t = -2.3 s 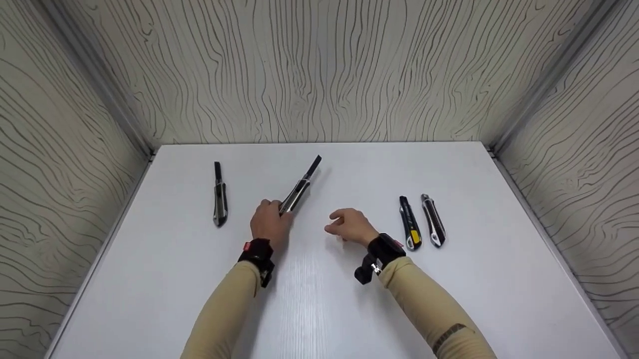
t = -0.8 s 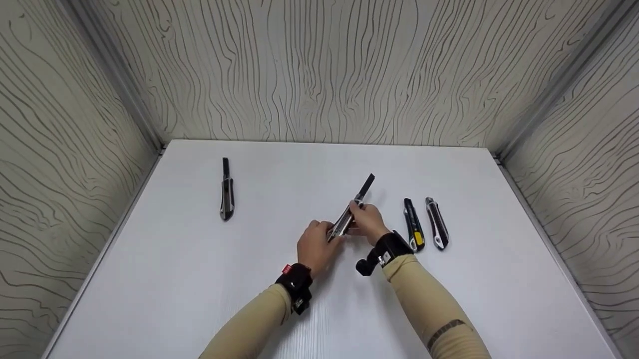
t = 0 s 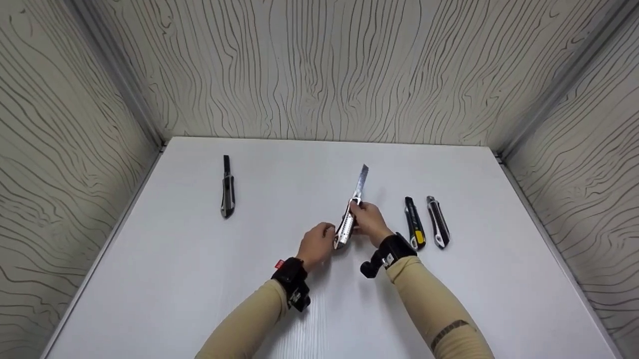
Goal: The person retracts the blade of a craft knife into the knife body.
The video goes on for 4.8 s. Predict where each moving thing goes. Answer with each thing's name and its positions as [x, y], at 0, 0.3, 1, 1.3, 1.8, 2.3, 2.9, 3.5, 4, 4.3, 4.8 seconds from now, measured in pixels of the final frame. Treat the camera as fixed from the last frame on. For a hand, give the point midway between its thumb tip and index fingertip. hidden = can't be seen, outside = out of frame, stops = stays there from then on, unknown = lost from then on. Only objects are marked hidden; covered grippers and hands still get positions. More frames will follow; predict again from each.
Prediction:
left hand: [342, 237] [348, 248] [354, 255] stops

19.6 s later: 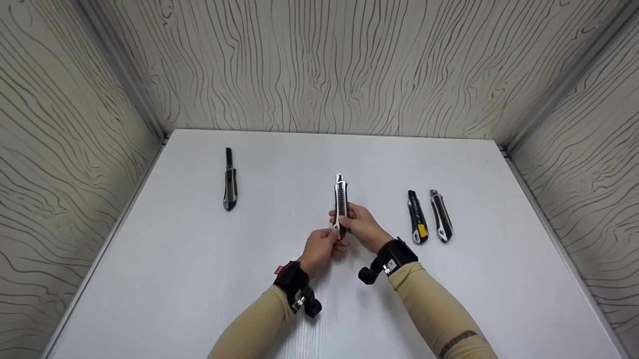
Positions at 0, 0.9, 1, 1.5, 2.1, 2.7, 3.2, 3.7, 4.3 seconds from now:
silver and black craft knife: [340, 206] [352, 208] [358, 209] [383, 210] [397, 214] [392, 214] [391, 216] [389, 208] [389, 208]
left hand: [350, 242] [359, 246] [364, 246] [385, 251] [383, 247] [372, 244] [367, 243] [367, 241] [327, 230]
right hand: [344, 220] [356, 222] [361, 223] [385, 226] [398, 228] [396, 226] [399, 227] [405, 222] [375, 220]

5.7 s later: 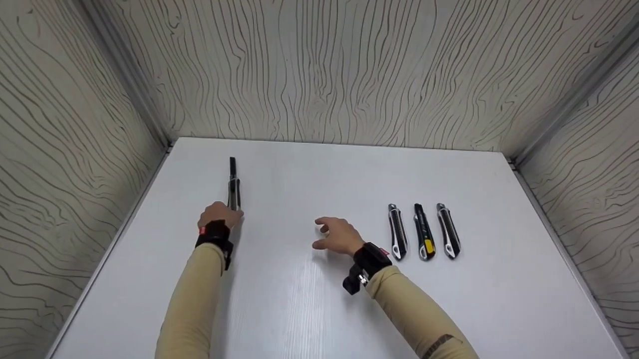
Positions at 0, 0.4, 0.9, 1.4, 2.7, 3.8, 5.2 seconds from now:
silver and black craft knife: [234, 193] [234, 192] [234, 192] [234, 194] [301, 194] [349, 222] [354, 230]
left hand: [243, 226] [245, 224] [243, 223] [242, 225] [304, 225] [347, 252] [358, 263]
right hand: [323, 242] [325, 241] [327, 242] [329, 242] [345, 238] [358, 222] [359, 225]

